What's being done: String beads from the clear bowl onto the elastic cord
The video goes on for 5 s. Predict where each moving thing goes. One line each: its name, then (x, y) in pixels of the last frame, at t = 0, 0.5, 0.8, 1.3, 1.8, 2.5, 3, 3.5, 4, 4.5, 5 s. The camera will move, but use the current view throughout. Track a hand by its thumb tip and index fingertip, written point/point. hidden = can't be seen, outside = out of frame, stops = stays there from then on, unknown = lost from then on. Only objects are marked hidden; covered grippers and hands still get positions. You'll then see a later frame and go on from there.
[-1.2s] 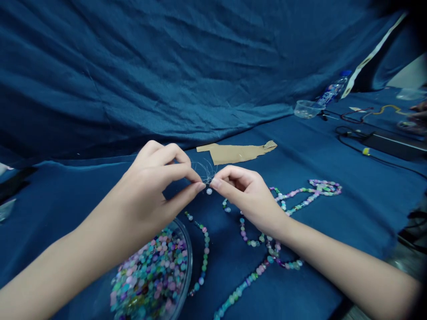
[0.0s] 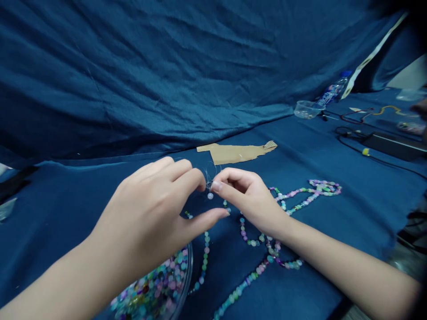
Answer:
clear elastic cord: (208, 181) (209, 182) (207, 184) (197, 180) (198, 170) (197, 194) (201, 193) (200, 187) (199, 194) (204, 196) (204, 197)
pale lavender bead: (210, 196) (210, 197) (211, 197) (210, 196) (218, 191) (213, 194) (209, 196) (197, 187) (203, 190) (202, 195) (206, 195)
left hand: (221, 210)/(199, 198) (204, 191)/(203, 197) (204, 187)/(200, 194) (191, 162)/(185, 174) (184, 153)/(178, 148) (188, 171)/(187, 147) (203, 194)/(202, 191) (202, 176)/(198, 185) (205, 180)/(203, 188) (209, 189)/(205, 190) (209, 194)/(208, 191)
right hand: (207, 187)/(212, 193) (205, 192)/(212, 196) (207, 190)/(215, 195) (206, 189)/(217, 197) (214, 172)/(216, 187) (201, 193)/(207, 197) (202, 207)/(205, 182) (207, 188)/(208, 188) (206, 191)/(208, 193) stops

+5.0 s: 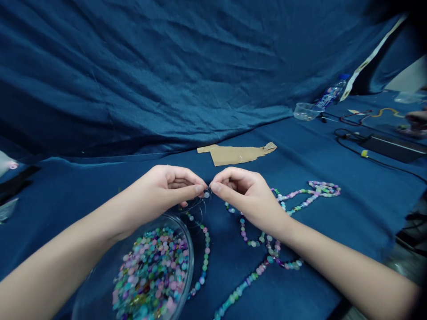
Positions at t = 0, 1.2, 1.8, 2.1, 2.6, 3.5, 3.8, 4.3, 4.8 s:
clear elastic cord: (205, 196) (209, 197) (209, 194) (208, 186) (207, 187) (217, 183) (217, 176) (219, 180) (224, 174)
pale lavender bead: (207, 195) (208, 199) (207, 193) (207, 187) (207, 185) (207, 181) (206, 182) (208, 188) (212, 182)
left hand: (210, 193)/(209, 191) (214, 194)/(215, 198) (216, 194)/(218, 191) (211, 186)/(211, 184) (204, 186)/(208, 196) (218, 188)/(214, 176) (218, 189)/(209, 182) (221, 195)/(208, 191) (218, 192)/(212, 182)
right hand: (208, 188)/(211, 191) (217, 180)/(218, 183) (225, 173)/(225, 180) (228, 168)/(227, 176) (231, 166)/(229, 175) (233, 164)/(235, 175) (237, 161)/(239, 172) (243, 157)/(244, 168) (249, 153)/(248, 162)

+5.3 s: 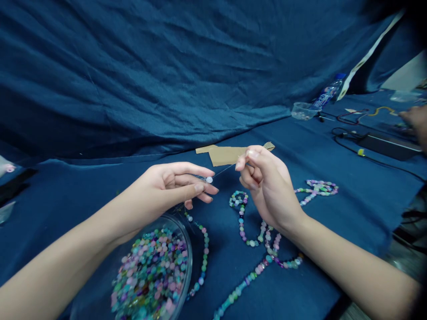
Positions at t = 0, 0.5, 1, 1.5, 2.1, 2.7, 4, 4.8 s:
clear elastic cord: (223, 172) (215, 176) (206, 189) (205, 192) (205, 193) (204, 197) (200, 183) (183, 168)
pale lavender bead: (209, 180) (207, 181) (211, 184) (220, 207) stops
left hand: (212, 184)/(216, 176) (211, 184)/(213, 179) (212, 188)/(209, 180) (210, 190)/(216, 179) (209, 190)/(212, 177) (212, 191)/(210, 181) (203, 185)/(204, 177) (171, 147)/(180, 148)
right hand: (248, 150)/(247, 160) (236, 160)/(239, 169) (210, 195)/(211, 188) (215, 187)/(216, 178) (209, 191)/(213, 189) (208, 197)/(211, 193) (209, 186)/(210, 190) (182, 170)/(180, 172)

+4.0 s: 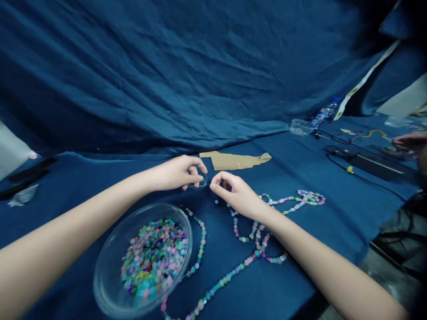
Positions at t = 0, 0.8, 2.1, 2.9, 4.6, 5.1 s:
clear elastic cord: (203, 181) (191, 166) (171, 174) (181, 185) (178, 175) (183, 165)
left hand: (205, 183)/(206, 177) (187, 148)/(190, 150) (127, 175)/(132, 173) (161, 183)/(168, 172) (136, 155)/(133, 153) (127, 166)/(127, 164)
right hand: (210, 184)/(211, 189) (190, 168)/(187, 170) (207, 171)/(205, 175) (195, 179)/(196, 185) (204, 172)/(201, 176) (215, 164)/(210, 168)

